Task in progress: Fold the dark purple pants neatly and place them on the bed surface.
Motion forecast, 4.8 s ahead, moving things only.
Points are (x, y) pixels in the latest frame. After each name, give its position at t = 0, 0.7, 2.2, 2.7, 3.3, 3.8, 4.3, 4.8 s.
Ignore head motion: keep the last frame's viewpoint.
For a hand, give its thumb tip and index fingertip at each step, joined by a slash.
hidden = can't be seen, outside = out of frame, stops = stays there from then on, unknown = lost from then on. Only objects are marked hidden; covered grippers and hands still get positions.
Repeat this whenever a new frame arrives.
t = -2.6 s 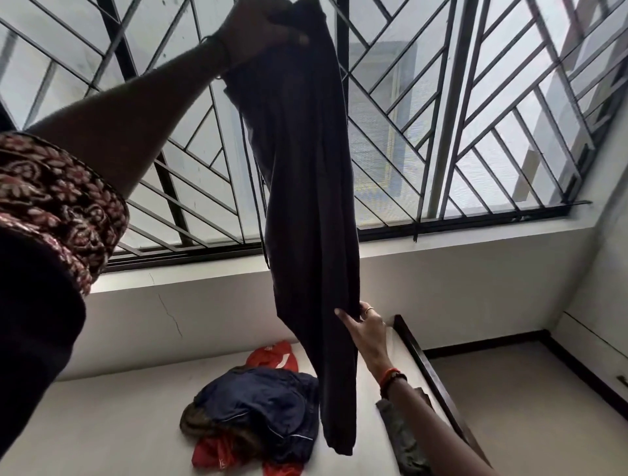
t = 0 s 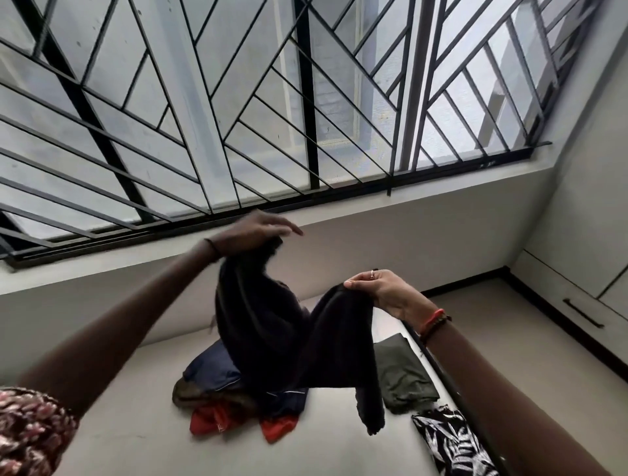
dark purple pants: (299, 339) (303, 327) (301, 313) (323, 400) (308, 365) (299, 346) (310, 391) (322, 397)
left hand: (287, 231)/(296, 233) (329, 293)/(323, 283) (245, 269)/(242, 268) (320, 308)/(326, 304) (334, 303)/(320, 309) (295, 278)/(282, 288) (264, 275)/(248, 287) (309, 291)/(286, 293)
right hand: (344, 286)/(344, 286) (327, 284)/(326, 284) (368, 299)/(363, 304) (328, 305)/(328, 316) (342, 336)/(344, 328) (373, 370)/(374, 366) (399, 295)/(399, 287) (332, 340)/(325, 300)

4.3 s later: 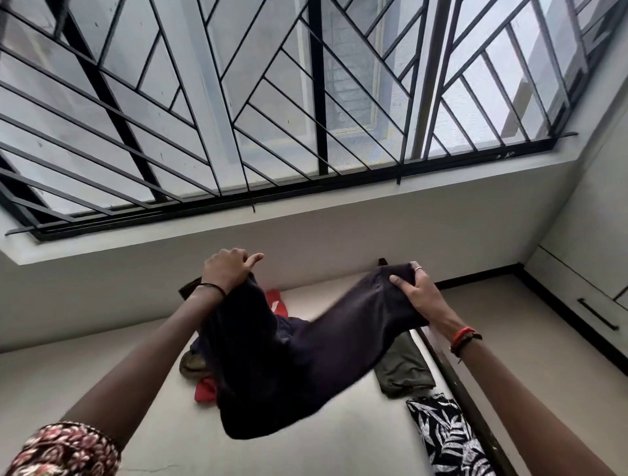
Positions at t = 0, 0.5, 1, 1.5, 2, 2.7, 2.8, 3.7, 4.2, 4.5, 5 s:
dark purple pants: (299, 363) (310, 369) (297, 373) (323, 367) (322, 361) (319, 380) (318, 384) (321, 395) (324, 418) (311, 432) outside
left hand: (262, 252)/(247, 264) (304, 269)/(282, 270) (331, 315)/(313, 286) (310, 312)/(296, 325) (308, 311)/(318, 316) (301, 313)/(318, 317) (299, 310)/(313, 316) (312, 357)/(317, 322) (314, 385)/(303, 363) (294, 415)/(286, 387) (284, 448)/(276, 427)
right hand: (392, 278)/(393, 270) (322, 316)/(319, 278) (320, 326)/(320, 315) (323, 312)/(336, 278) (325, 312)/(319, 305) (298, 319)/(305, 307) (298, 343)/(303, 305) (323, 354)/(312, 337) (345, 392)/(333, 371) (326, 416)/(324, 406) (308, 444)/(320, 445)

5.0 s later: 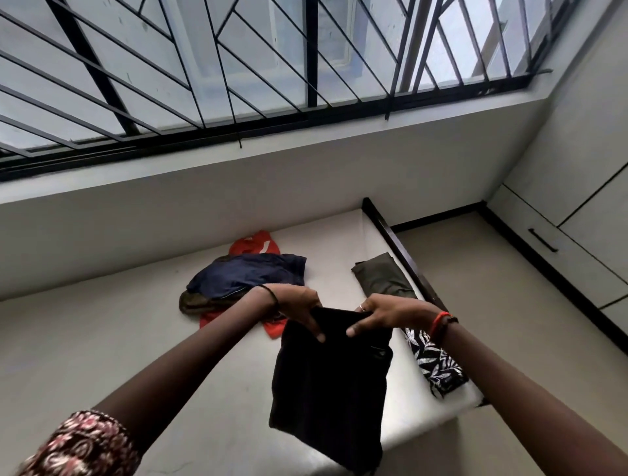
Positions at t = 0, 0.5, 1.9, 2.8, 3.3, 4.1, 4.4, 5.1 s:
dark purple pants: (332, 383) (346, 305) (340, 362) (318, 372) (318, 367) (317, 367) (320, 370) (305, 377)
left hand: (324, 339)/(315, 325) (332, 304)/(326, 296) (320, 412)/(298, 410) (266, 395)/(250, 382) (299, 396)/(292, 377) (320, 311)/(328, 302) (334, 319)/(347, 308) (283, 354)/(286, 357)
right hand: (346, 333)/(354, 335) (352, 303)/(349, 293) (351, 392)/(365, 398) (381, 385)/(374, 381) (368, 334)/(374, 333) (366, 331)/(366, 327) (368, 332)/(364, 325) (332, 402)/(322, 396)

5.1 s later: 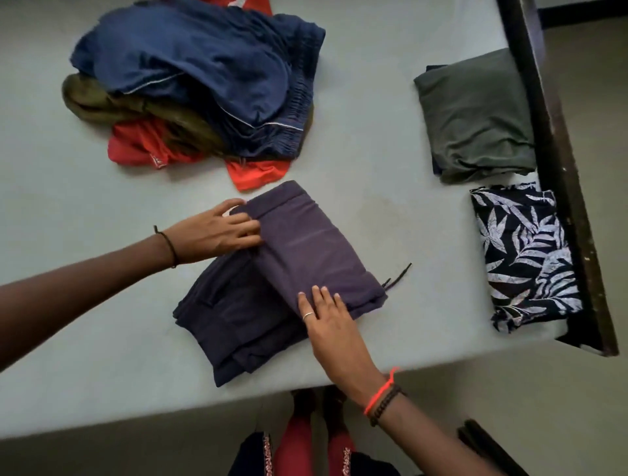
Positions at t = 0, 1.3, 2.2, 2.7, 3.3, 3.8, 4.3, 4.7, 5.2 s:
dark purple pants: (285, 275) (325, 230) (304, 255) (302, 254) (323, 252) (482, 151) (436, 281) (440, 278) (448, 256)
left hand: (245, 231)/(254, 234) (318, 170)/(333, 145) (262, 252)/(248, 246) (284, 269)/(289, 270) (300, 247)/(307, 250) (459, 132)/(447, 144) (416, 272)/(392, 267) (420, 263)/(402, 253) (399, 290)/(399, 295)
right hand: (325, 324)/(311, 304) (391, 215)/(384, 198) (342, 278)/(340, 266) (325, 239)/(341, 234) (349, 243)/(352, 241) (540, 159)/(534, 153) (462, 301)/(469, 286) (467, 301)/(473, 288) (483, 317)/(492, 298)

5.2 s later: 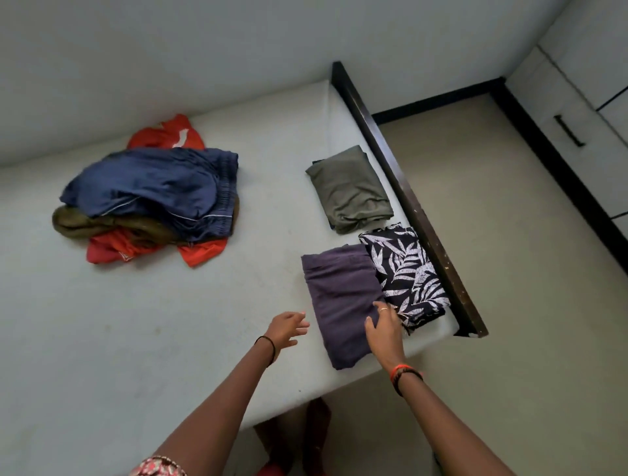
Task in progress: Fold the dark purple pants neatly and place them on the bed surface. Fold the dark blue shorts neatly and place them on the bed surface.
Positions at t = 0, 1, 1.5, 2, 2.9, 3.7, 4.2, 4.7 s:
dark blue shorts with white piping: (159, 191) (159, 191) (156, 186) (98, 165) outside outside outside outside
left hand: (303, 313)/(306, 317) (171, 248)/(180, 245) (202, 242)/(195, 217) (125, 187)/(134, 185) unknown
right hand: (368, 321)/(375, 307) (234, 238)/(228, 238) (204, 218)/(223, 222) (132, 180)/(139, 179) unknown

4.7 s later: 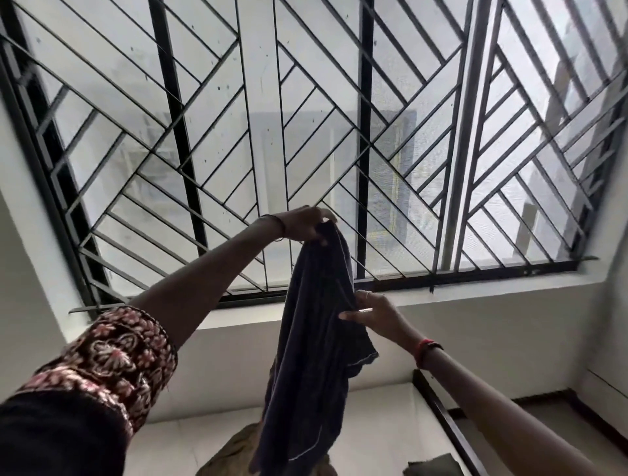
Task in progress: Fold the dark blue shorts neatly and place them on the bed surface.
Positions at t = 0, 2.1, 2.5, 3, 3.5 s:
dark blue shorts with white piping: (316, 348) (339, 326) (330, 336) (348, 347) (350, 360)
left hand: (322, 246)/(329, 228) (288, 247)/(275, 244) (282, 240)/(258, 230) (272, 248)/(273, 229) (273, 253)/(283, 246)
right hand: (339, 318)/(343, 306) (432, 275)/(433, 272) (419, 289)/(437, 277) (445, 245)/(442, 223) (433, 263)/(445, 232)

